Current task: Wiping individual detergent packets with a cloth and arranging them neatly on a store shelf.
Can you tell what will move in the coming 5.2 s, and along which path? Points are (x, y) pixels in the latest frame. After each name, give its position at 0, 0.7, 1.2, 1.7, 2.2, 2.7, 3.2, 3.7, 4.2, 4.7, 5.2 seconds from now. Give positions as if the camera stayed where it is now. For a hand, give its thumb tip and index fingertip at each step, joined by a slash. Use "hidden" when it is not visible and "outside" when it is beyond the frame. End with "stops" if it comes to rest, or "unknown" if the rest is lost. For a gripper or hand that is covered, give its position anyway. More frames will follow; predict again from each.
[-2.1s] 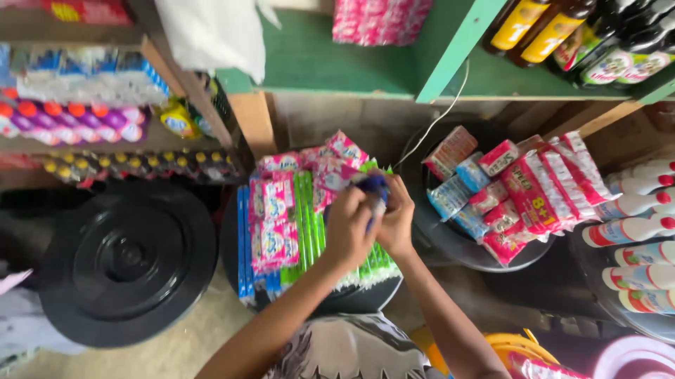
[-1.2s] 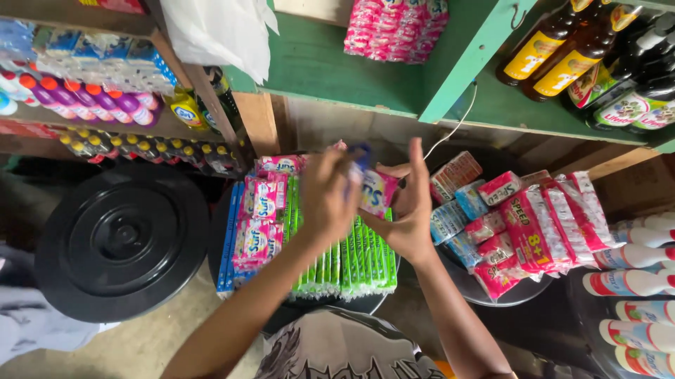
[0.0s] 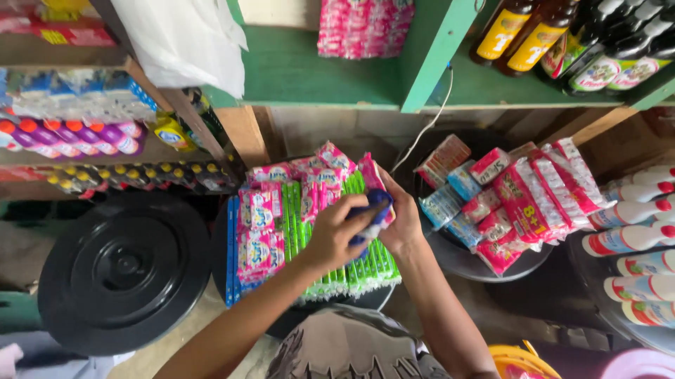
dark blue cloth: (368, 215) (363, 194) (348, 239) (316, 214) (323, 112) (310, 82) (311, 82) (285, 142) (247, 231) (161, 255) (180, 255)
pink Surf detergent packet: (374, 183) (381, 211) (345, 190) (349, 184) (347, 110) outside outside outside stops
left hand: (374, 223)/(378, 204) (376, 204)/(372, 178) (322, 181)/(341, 178) (341, 188)/(338, 178) (332, 92)/(316, 99) (315, 52)/(303, 65) (315, 56)/(303, 66) (271, 115)/(274, 128) (249, 227)/(225, 208) (160, 237)/(145, 239) (191, 264)/(153, 245)
right hand: (382, 179)/(371, 163) (388, 172)/(371, 178) (362, 172)/(364, 164) (359, 188)/(360, 165) (358, 136)/(362, 127) (410, 19)/(416, 21) (377, 26)/outside (353, 162)/(356, 141) (275, 238)/(274, 212) (177, 270)/(192, 275) (190, 254)/(197, 264)

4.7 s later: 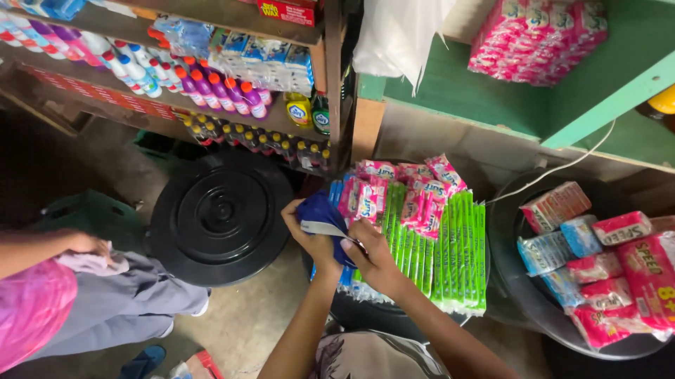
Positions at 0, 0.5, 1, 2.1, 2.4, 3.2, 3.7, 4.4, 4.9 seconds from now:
dark blue cloth: (325, 222) (344, 228) (339, 237) (354, 223) (316, 221) (313, 239) (336, 232) (397, 226) (410, 226)
left hand: (322, 205)/(308, 203) (348, 238)/(320, 212) (328, 228)/(327, 235) (357, 248)/(329, 221) (319, 229)/(290, 213) (311, 253)/(304, 213) (326, 230)/(322, 215) (375, 233)/(365, 193) (429, 237)/(407, 220)
right hand: (344, 241)/(351, 249) (354, 229)/(363, 241) (341, 259)/(361, 243) (389, 225)/(390, 211) (355, 237)/(355, 232) (321, 263)/(330, 263) (349, 254)/(350, 209) (414, 229)/(425, 215) (439, 231)/(422, 205)

